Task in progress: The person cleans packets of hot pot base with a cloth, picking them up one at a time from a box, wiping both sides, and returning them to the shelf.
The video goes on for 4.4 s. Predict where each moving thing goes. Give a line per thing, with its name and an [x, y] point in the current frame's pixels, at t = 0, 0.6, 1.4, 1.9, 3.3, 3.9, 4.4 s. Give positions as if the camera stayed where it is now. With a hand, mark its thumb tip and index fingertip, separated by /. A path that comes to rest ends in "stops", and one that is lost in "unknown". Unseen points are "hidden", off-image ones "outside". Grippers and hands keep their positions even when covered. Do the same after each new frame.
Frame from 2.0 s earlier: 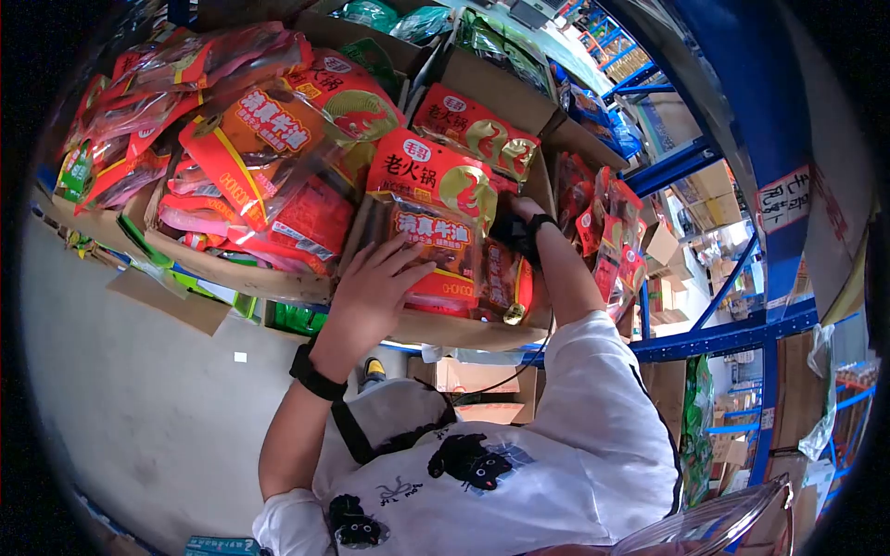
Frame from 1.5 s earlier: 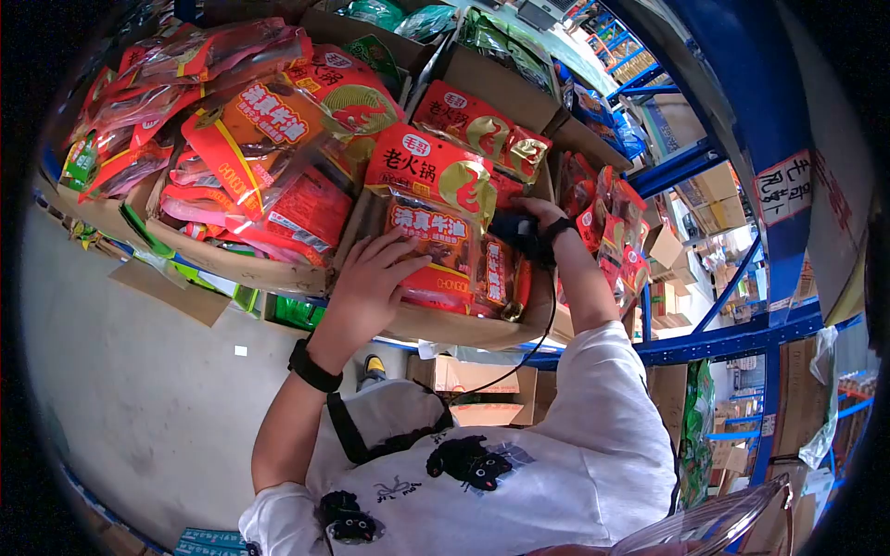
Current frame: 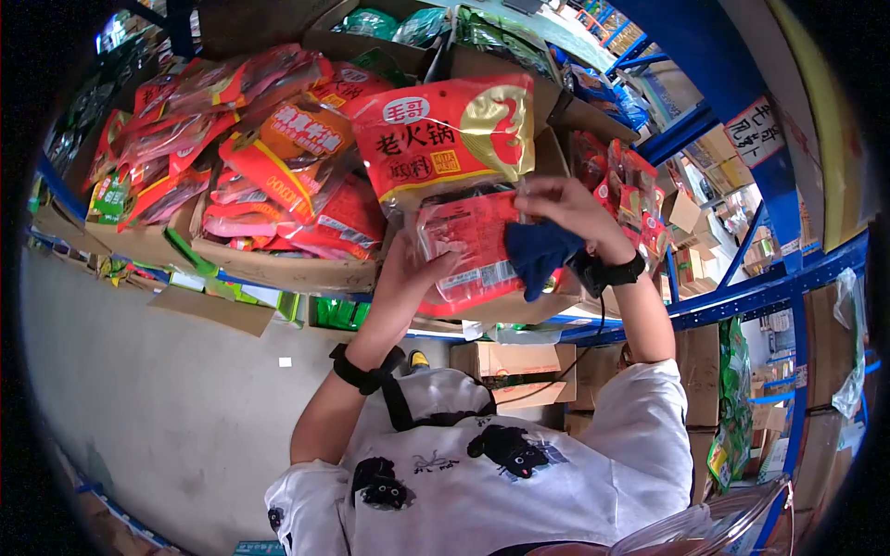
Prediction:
blue cloth: [538, 253] [450, 218] [485, 226] [386, 235] [378, 227] [426, 303] [513, 271]
red hot pot base packet: [452, 188] [444, 214] [431, 224] [418, 226] [420, 234] [416, 227] [427, 228]
left hand: [454, 255]/[438, 218] [400, 242]/[411, 230] [405, 268]/[406, 280] [395, 273]/[406, 279] [395, 287]/[406, 290] [395, 286]/[403, 288] [385, 283]/[395, 288]
right hand: [525, 199]/[521, 198] [467, 241]/[449, 205] [495, 223]/[481, 195] [418, 247]/[386, 227] [410, 231]/[376, 218] [458, 343]/[418, 336] [538, 280]/[517, 273]

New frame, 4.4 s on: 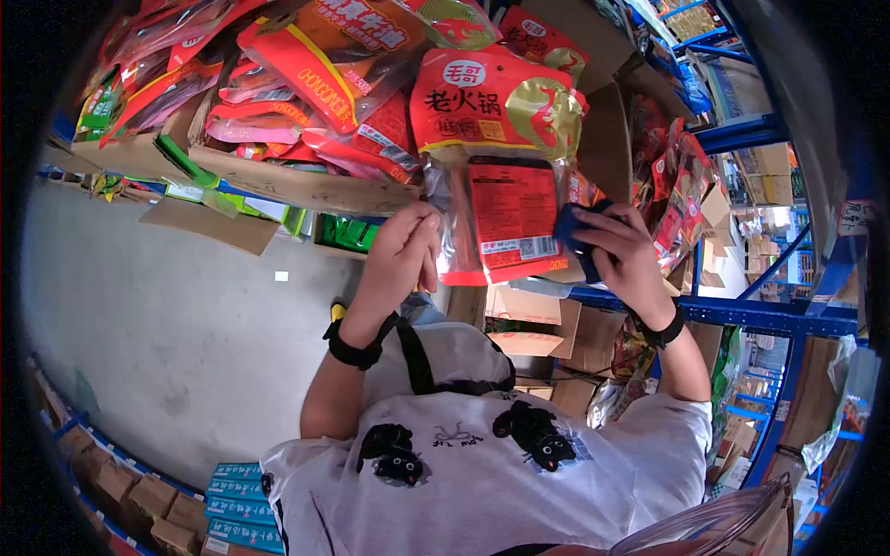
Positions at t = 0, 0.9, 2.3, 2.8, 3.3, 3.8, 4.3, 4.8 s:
blue cloth: [577, 234] [576, 184] [597, 283] [576, 209] [486, 149] [559, 141] [586, 222] [666, 234]
red hot pot base packet: [498, 164] [507, 164] [522, 199] [507, 206] [516, 227] [507, 233] [509, 236] [568, 177]
left hand: [431, 218]/[440, 226] [478, 238]/[439, 200] [461, 252]/[437, 202] [446, 264]/[428, 220] [443, 271]/[426, 232] [443, 278]/[422, 234] [451, 272]/[425, 230] [527, 238]/[553, 228]
right hand: [601, 250]/[582, 236] [589, 200]/[589, 162] [594, 295]/[592, 263] [592, 225]/[583, 193] [518, 206]/[483, 163] [589, 202]/[567, 154] [611, 250]/[592, 218] [674, 254]/[685, 219]

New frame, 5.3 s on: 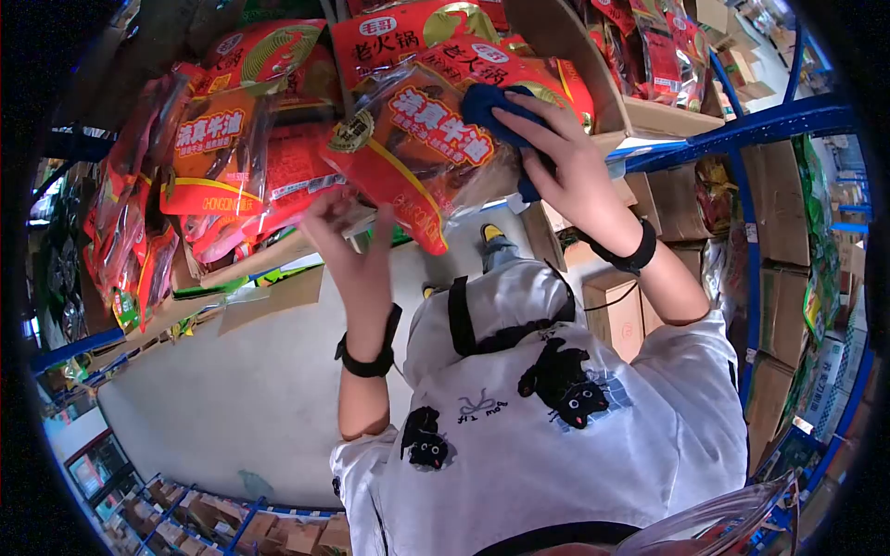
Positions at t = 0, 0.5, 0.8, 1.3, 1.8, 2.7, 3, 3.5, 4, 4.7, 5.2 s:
blue cloth: [498, 118] [467, 163] [547, 126] [400, 213] [544, 169] [587, 131] [509, 209] [603, 119] [498, 111] [350, 176] [429, 123]
red hot pot base packet: [438, 136] [456, 121] [444, 124] [464, 134] [464, 143] [465, 141] [471, 137] [473, 164] [465, 168] [469, 167] [465, 179]
left hand: [394, 210]/[365, 185] [415, 206]/[406, 185] [417, 214]/[408, 189] [337, 213]/[401, 182] [453, 232]/[420, 184] [450, 231]/[434, 196] [455, 231]/[432, 195] [440, 255]/[421, 214] [421, 235]/[407, 207] [428, 235]/[408, 203] [429, 233]/[407, 197]
right hand: [534, 155]/[504, 114] [525, 194]/[487, 179] [577, 146]/[556, 114] [469, 249]/[424, 230] [588, 194]/[564, 188] [613, 153]/[600, 129] [559, 223]/[533, 214] [628, 138]/[612, 105] [538, 149]/[498, 119] [432, 175]/[373, 181] [496, 126]/[440, 124]

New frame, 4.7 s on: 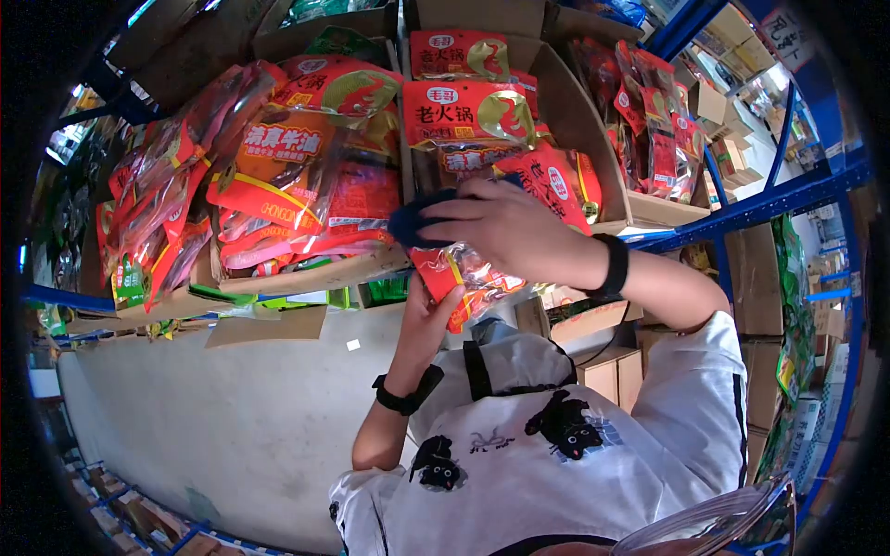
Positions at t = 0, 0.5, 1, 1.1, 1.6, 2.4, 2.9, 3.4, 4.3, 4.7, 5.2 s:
blue cloth: [420, 222] [487, 194] [484, 205] [518, 194] [591, 182] [536, 223] [492, 255] [616, 183] [500, 151] [525, 257] [533, 179]
red hot pot base packet: [503, 236] [500, 246] [500, 250] [501, 246] [506, 245] [500, 236] [503, 216] [510, 195] [530, 215] [521, 198] [538, 227]
left hand: [461, 289]/[445, 258] [464, 286]/[446, 253] [464, 286]/[447, 260] [462, 284]/[447, 260] [466, 284]/[450, 261] [487, 296]/[459, 252] [456, 279]/[463, 231] [534, 261]/[490, 206] [547, 255]/[507, 213] [538, 266]/[491, 220] [514, 255]/[475, 208]
right hand: [486, 237]/[441, 231] [539, 207]/[497, 196] [533, 213]/[487, 199] [558, 202]/[524, 184] [621, 184]/[601, 160] [581, 246]/[548, 228] [536, 290]/[504, 271] [648, 199]/[632, 166] [540, 191]/[519, 173] [585, 263]/[542, 264] [555, 180]/[531, 146]

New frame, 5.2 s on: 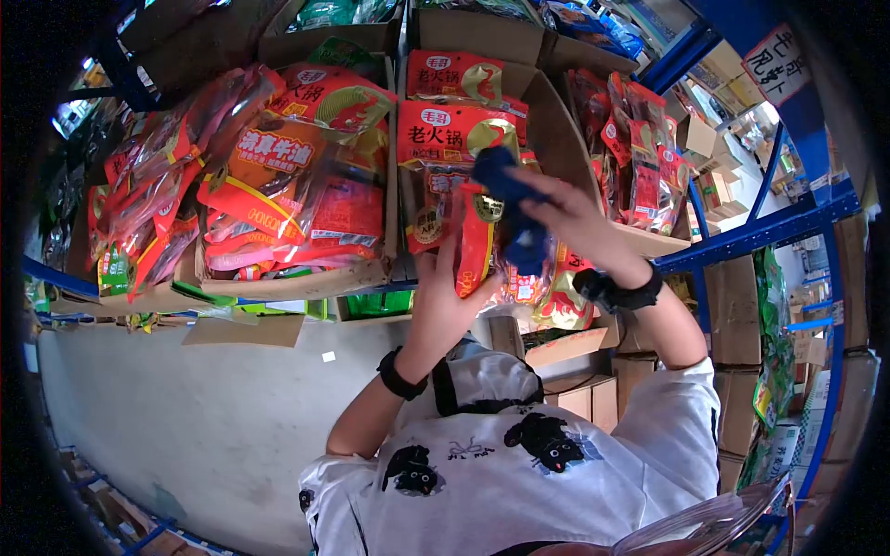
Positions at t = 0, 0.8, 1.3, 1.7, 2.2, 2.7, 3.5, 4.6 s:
blue cloth: [512, 206] [631, 229] [588, 228] [453, 245] [552, 228] [480, 259] [503, 217] [565, 166]
red hot pot base packet: [515, 253] [513, 191] [475, 193] [473, 189] [475, 200] [473, 198] [473, 205] [480, 209]
left hand: [489, 278]/[454, 231] [480, 248]/[468, 228] [466, 284]/[477, 272] [443, 278]/[435, 257] [434, 286]/[422, 264] [429, 276]/[408, 260] [398, 272]/[398, 270] [429, 258]/[428, 286]
right hand: [533, 208]/[513, 173] [668, 244]/[656, 212] [624, 241]/[607, 208] [500, 298]/[470, 263] [575, 275]/[560, 236] [519, 303]/[487, 273] [550, 255]/[519, 214] [581, 169]/[559, 141]

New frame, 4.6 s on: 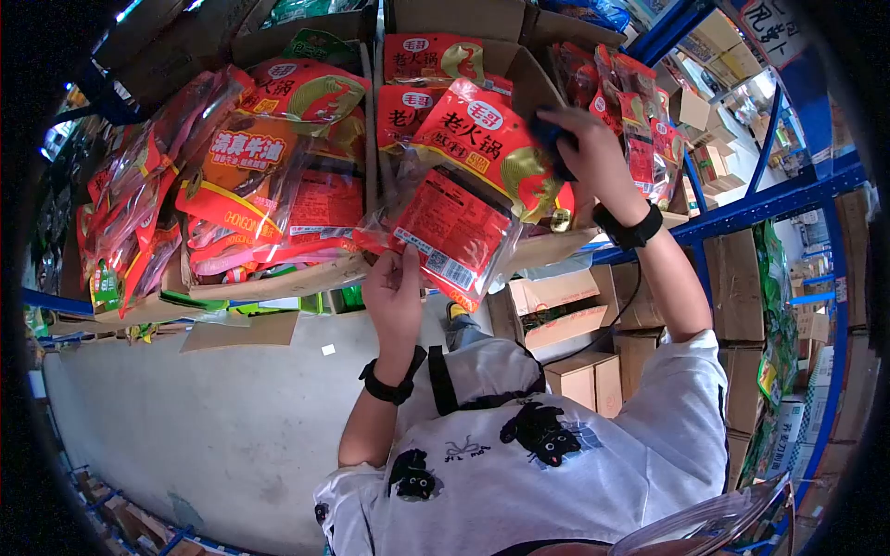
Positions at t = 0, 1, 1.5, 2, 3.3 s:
blue cloth: [552, 142] [630, 161] [632, 185] stops
red hot pot base packet: [462, 192] [478, 195] [474, 193] [537, 241] [586, 252]
left hand: [411, 247]/[412, 276] [396, 243]/[394, 236] [435, 243]/[444, 240] [476, 298]/[482, 293] [545, 209]/[543, 199]
right hand: [568, 144]/[543, 116] [653, 182]/[651, 153] [522, 247]/[512, 251] [603, 272]/[589, 267] [636, 271]/[631, 230]

